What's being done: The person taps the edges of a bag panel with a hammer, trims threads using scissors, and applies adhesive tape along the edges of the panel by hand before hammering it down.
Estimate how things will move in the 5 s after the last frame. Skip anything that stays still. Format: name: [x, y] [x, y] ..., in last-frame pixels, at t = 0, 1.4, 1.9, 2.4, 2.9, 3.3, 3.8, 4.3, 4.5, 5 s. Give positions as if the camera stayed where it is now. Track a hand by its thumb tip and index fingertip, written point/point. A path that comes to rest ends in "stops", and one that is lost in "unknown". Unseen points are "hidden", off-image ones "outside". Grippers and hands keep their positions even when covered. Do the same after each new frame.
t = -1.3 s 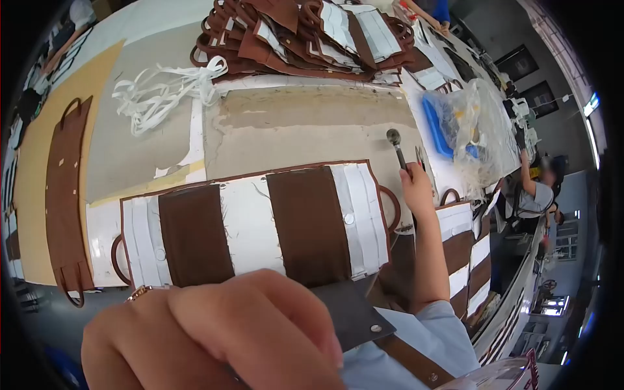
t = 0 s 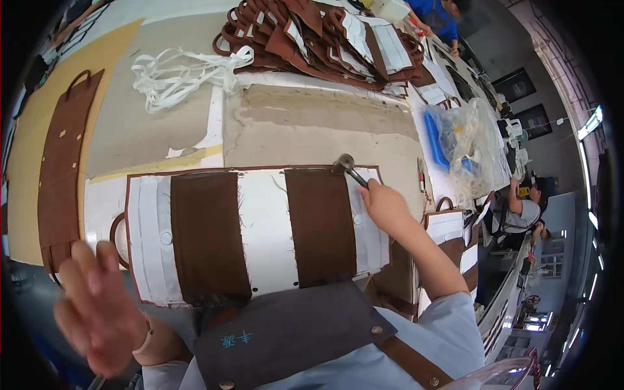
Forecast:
brown bag panel with white lining and handles: [265, 230] [266, 232] [269, 234] [268, 234] [220, 245] hidden [253, 210] [257, 208] [264, 202] [265, 215]
hammer with black handle: [367, 185] [281, 136] [178, 179] [180, 170] [410, 180] [414, 188] stops
left hand: [97, 359]/[96, 344] [120, 226]/[116, 212] [121, 227]/[119, 214] [114, 235]/[109, 216] [39, 276]/[21, 240] unknown
right hand: [361, 189]/[373, 193] [270, 144]/[285, 151] [174, 179]/[195, 176] [183, 176]/[203, 173] [407, 183]/[414, 180] [384, 165]/[400, 144] [394, 167]/[374, 153] [397, 172]/[393, 157] [417, 183]/[415, 167] [372, 167]/[383, 152]

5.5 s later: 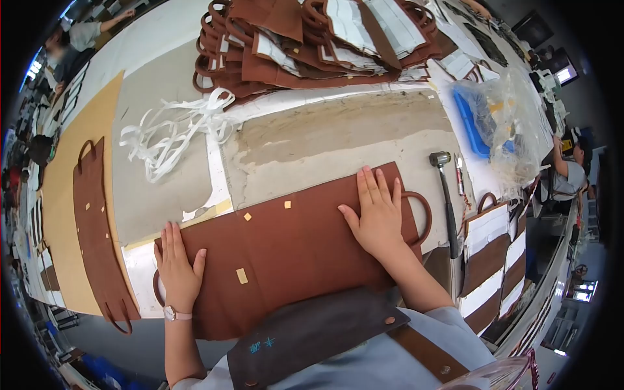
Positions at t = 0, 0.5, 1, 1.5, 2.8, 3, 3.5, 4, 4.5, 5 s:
brown bag panel with white lining and handles: [283, 253] [283, 253] [286, 254] [265, 267] [258, 232] stops
small red-handled thread scissors: [460, 176] [460, 176] [460, 176] [460, 176] [460, 176] [460, 176] [460, 176] [462, 169] [358, 261] [339, 258]
left hand: [201, 251]/[174, 224] [169, 255]/[147, 240] [162, 242]/[157, 236] [97, 260]/[96, 258] [307, 280]/[320, 254] [306, 276]/[315, 251] [296, 274]/[310, 251] [295, 271]/[308, 249] [317, 262]/[322, 255] [321, 263]/[322, 255]
right hand: [343, 207]/[364, 172] [389, 190]/[409, 164] [421, 202]/[424, 195] [468, 208]/[471, 200] [371, 254]/[364, 246] [373, 245]/[366, 238] [477, 217]/[475, 211] [465, 174]/[466, 166] [368, 257]/[370, 252] [344, 257]/[353, 251]

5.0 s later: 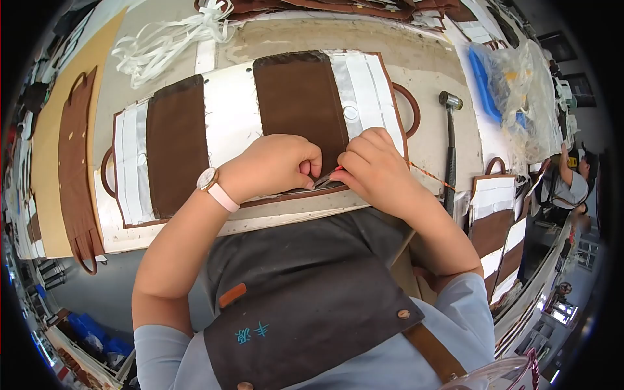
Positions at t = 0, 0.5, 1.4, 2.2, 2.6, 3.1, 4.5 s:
small red-handled thread scissors: [330, 175] [323, 179] [332, 177] [337, 175] [337, 176] [346, 189] [342, 186]
right hand: [335, 177]/[347, 169] [330, 181]/[339, 171] [342, 184]/[348, 169] [345, 179]/[352, 164] [346, 180]/[352, 167] [351, 199]/[358, 187] [348, 193]/[354, 181]

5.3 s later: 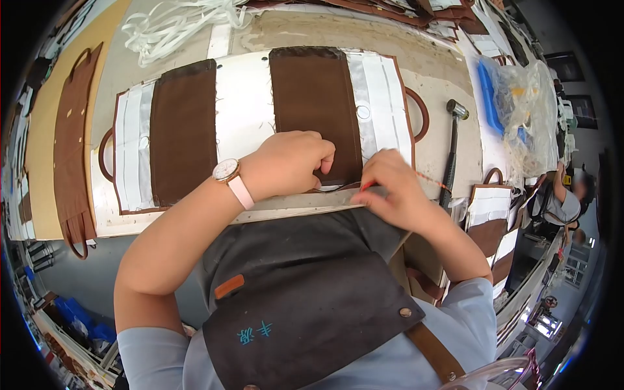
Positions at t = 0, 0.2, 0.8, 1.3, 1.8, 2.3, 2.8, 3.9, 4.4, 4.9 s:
small red-handled thread scissors: [365, 189] [356, 174] [354, 176] [332, 178] [331, 181] [431, 147] [476, 161] stops
left hand: [316, 186]/[317, 170] [320, 188]/[317, 172] [328, 185]/[318, 168] [314, 181]/[317, 166] [314, 182]/[318, 165] [314, 186]/[319, 181] [311, 168]/[331, 142] [315, 165]/[332, 127] stops
right hand: [354, 198]/[369, 184] [363, 178]/[373, 167] [359, 184]/[367, 171] [336, 186]/[350, 176] [333, 190]/[346, 181] [426, 147]/[433, 146] [441, 153]/[444, 144] [334, 189]/[327, 181] [337, 194]/[336, 192] [329, 188]/[331, 188]

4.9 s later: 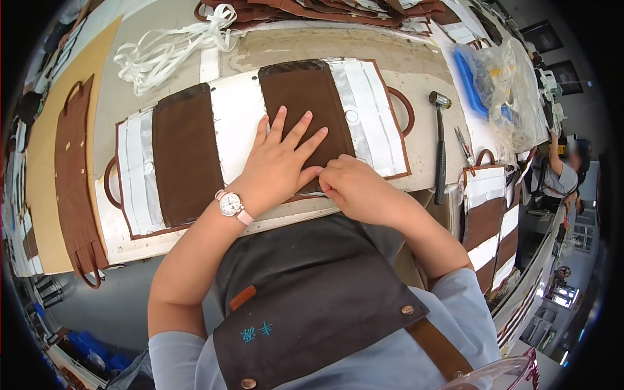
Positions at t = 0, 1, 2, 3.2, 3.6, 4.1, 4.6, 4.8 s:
left hand: [314, 172]/[325, 131] [301, 173]/[306, 128] [291, 213]/[306, 204] [293, 204]/[309, 193] [291, 206]/[315, 193] [304, 203]/[322, 191] [317, 199]/[324, 191] [322, 200]/[327, 193]
right hand: [330, 190]/[331, 190] [339, 190]/[341, 191] [343, 185]/[345, 184] [328, 185]/[330, 183] [352, 193]/[348, 188] [352, 192]/[351, 186] [349, 192]/[348, 186] [348, 196]/[345, 189]

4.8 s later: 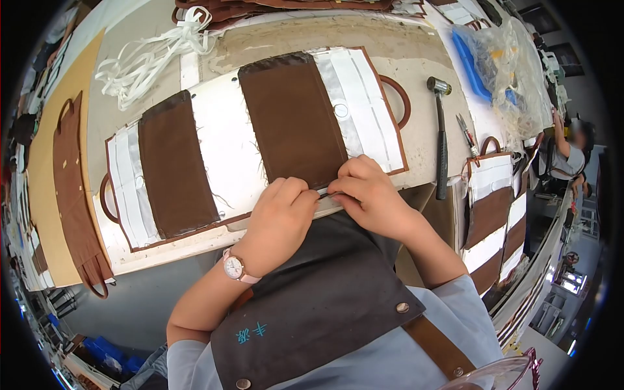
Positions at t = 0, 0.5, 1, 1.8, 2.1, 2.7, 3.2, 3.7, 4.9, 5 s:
left hand: [311, 204]/[316, 197] [310, 196]/[314, 190] [301, 202]/[305, 193] [286, 208]/[294, 193] [288, 231]/[297, 203] [296, 232]/[302, 198] [294, 230]/[305, 199] stops
right hand: [339, 198]/[335, 191] [332, 191]/[332, 188] [329, 197]/[327, 189] [323, 199]/[321, 194] [319, 192]/[321, 191] [319, 191]/[321, 189] [328, 190]/[327, 187] [340, 188]/[340, 182] [343, 206]/[340, 180] [347, 204]/[345, 177]

